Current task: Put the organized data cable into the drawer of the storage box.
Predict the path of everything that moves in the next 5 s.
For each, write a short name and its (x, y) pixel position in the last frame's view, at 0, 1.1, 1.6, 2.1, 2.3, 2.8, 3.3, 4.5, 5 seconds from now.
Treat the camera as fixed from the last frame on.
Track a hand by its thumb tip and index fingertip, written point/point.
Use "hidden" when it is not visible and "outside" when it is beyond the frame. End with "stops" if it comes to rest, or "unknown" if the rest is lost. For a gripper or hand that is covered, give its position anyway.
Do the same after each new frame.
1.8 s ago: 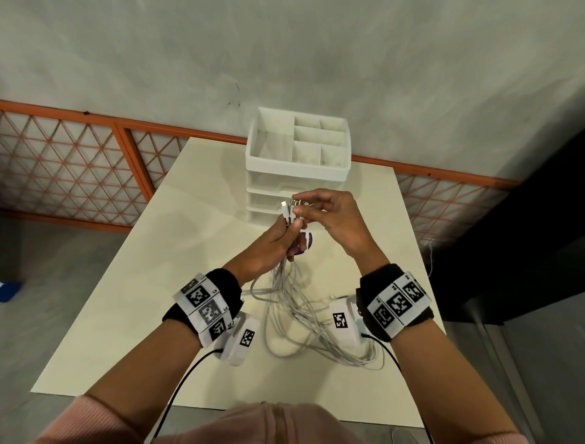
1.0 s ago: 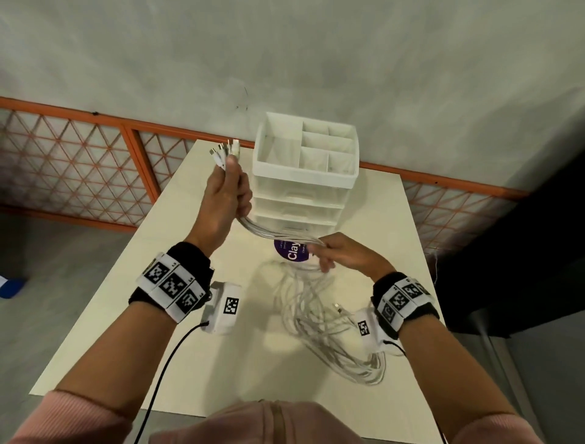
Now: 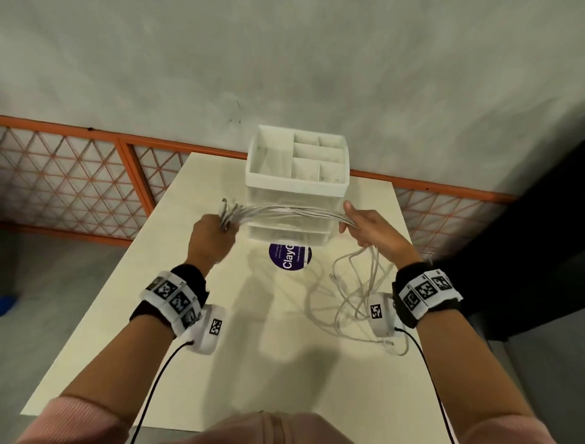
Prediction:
bundle of white data cables: (302, 212) (308, 190) (304, 196) (296, 190) (288, 183) (285, 181) (291, 173) (295, 187) (311, 196)
left hand: (236, 223)/(227, 235) (274, 178)/(273, 170) (281, 169)/(279, 171) (267, 163)/(266, 159) (250, 149)/(248, 149) (243, 145)/(239, 145) (249, 138)/(245, 133) (263, 153)/(254, 148) (282, 160)/(278, 152)
right hand: (341, 205)/(342, 232) (324, 254)/(332, 249) (302, 287)/(317, 285) (314, 273)/(322, 274) (333, 264)/(340, 265) (350, 273)/(342, 278) (352, 276)/(356, 284) (352, 287)/(351, 261) (309, 275)/(300, 270)

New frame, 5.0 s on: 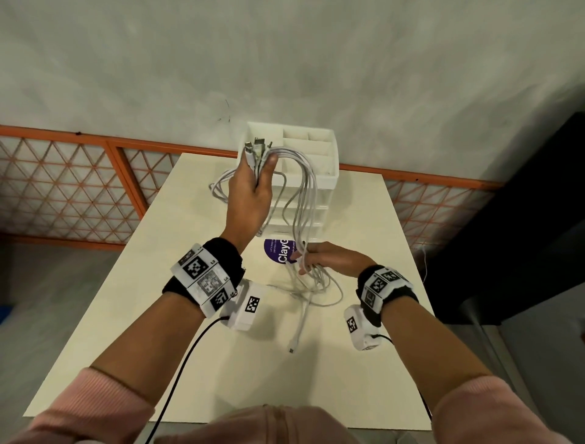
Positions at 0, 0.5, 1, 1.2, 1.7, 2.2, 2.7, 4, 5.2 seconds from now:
bundle of white data cables: (302, 188) (287, 177) (271, 247) (265, 250) (290, 245) (305, 243) (295, 243) (275, 222) (273, 248)
left hand: (271, 152)/(267, 145) (246, 154)/(238, 148) (279, 190)/(268, 211) (262, 167)/(254, 195) (250, 226)/(239, 224) (285, 201)/(272, 229) (292, 212)/(290, 228) (244, 180)/(259, 198) (273, 194)/(271, 212)
right hand: (303, 265)/(295, 262) (336, 247)/(346, 256) (323, 220)/(306, 216) (256, 234)/(247, 256) (267, 199)/(296, 213) (292, 179)/(303, 208) (304, 190)/(299, 212) (273, 238)/(275, 247) (312, 237)/(311, 239)

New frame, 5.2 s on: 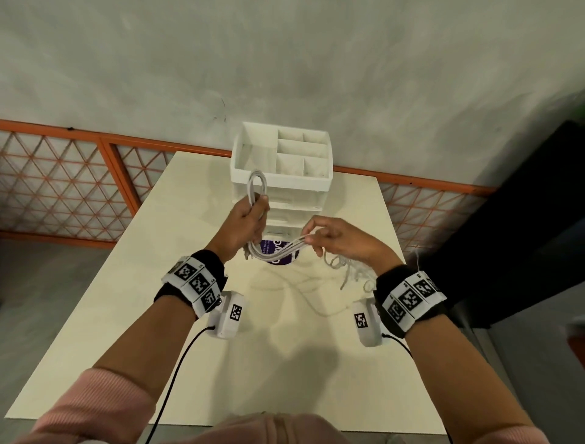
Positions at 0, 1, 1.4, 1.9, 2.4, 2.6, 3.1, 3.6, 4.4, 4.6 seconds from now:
bundle of white data cables: (265, 249) (288, 232) (300, 245) (288, 232) (287, 227) (283, 233) (276, 228) (262, 217) (248, 226) (255, 224)
left hand: (265, 194)/(263, 213) (300, 212)/(289, 239) (317, 218)/(305, 254) (292, 218)/(286, 244) (300, 204)/(300, 227) (299, 211)/(300, 238) (289, 201)/(298, 225) (251, 185)/(267, 204) (237, 184)/(243, 199) (258, 184)/(260, 201)
right hand: (304, 239)/(303, 241) (309, 222)/(324, 239) (302, 205)/(310, 212) (330, 201)/(326, 227) (305, 202)/(290, 221) (295, 207)/(300, 197) (309, 205)/(287, 224) (284, 217)/(282, 247) (300, 257)/(286, 242) (302, 243)/(291, 235)

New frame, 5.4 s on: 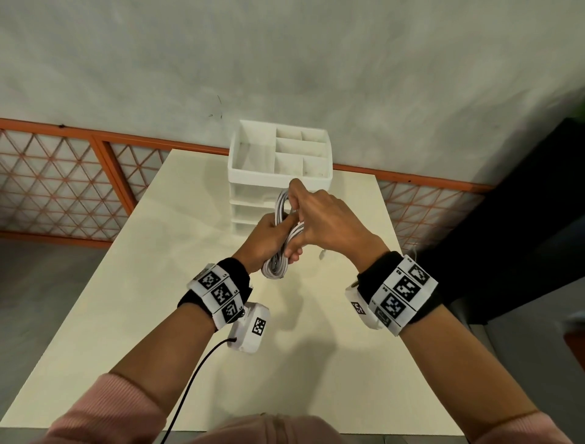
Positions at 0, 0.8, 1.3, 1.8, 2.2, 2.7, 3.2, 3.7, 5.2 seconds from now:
bundle of white data cables: (282, 238) (287, 252) (290, 257) (280, 238) (275, 242) (277, 247) (278, 237) (278, 240) (301, 257)
left hand: (299, 209)/(301, 240) (281, 208)/(300, 256) (306, 242)/(300, 267) (293, 216)/(288, 245) (293, 223)/(293, 249) (295, 239)/(301, 242) (289, 222)/(298, 232) (289, 229)/(293, 210) (292, 219)/(298, 232)
right hand: (286, 258)/(295, 207) (296, 207)/(304, 206) (283, 202)/(304, 207) (306, 199)/(295, 200) (294, 214)/(292, 229) (294, 217)/(287, 216) (271, 231)/(280, 224) (273, 267)/(270, 265) (292, 265)/(304, 276)

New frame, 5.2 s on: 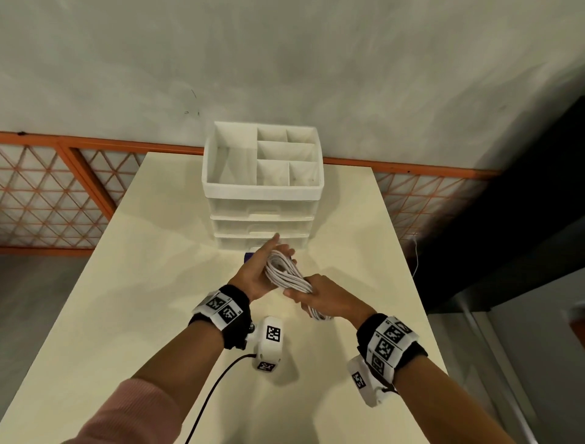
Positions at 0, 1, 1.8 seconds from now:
bundle of white data cables: (292, 280) (267, 234) (273, 235)
clear plastic drawer: (261, 244) (254, 256) (252, 255)
left hand: (280, 236)/(288, 251) (241, 253)/(258, 265) (241, 251)/(262, 261)
right hand: (282, 290)/(297, 301) (262, 246)/(265, 236) (257, 236)/(283, 221)

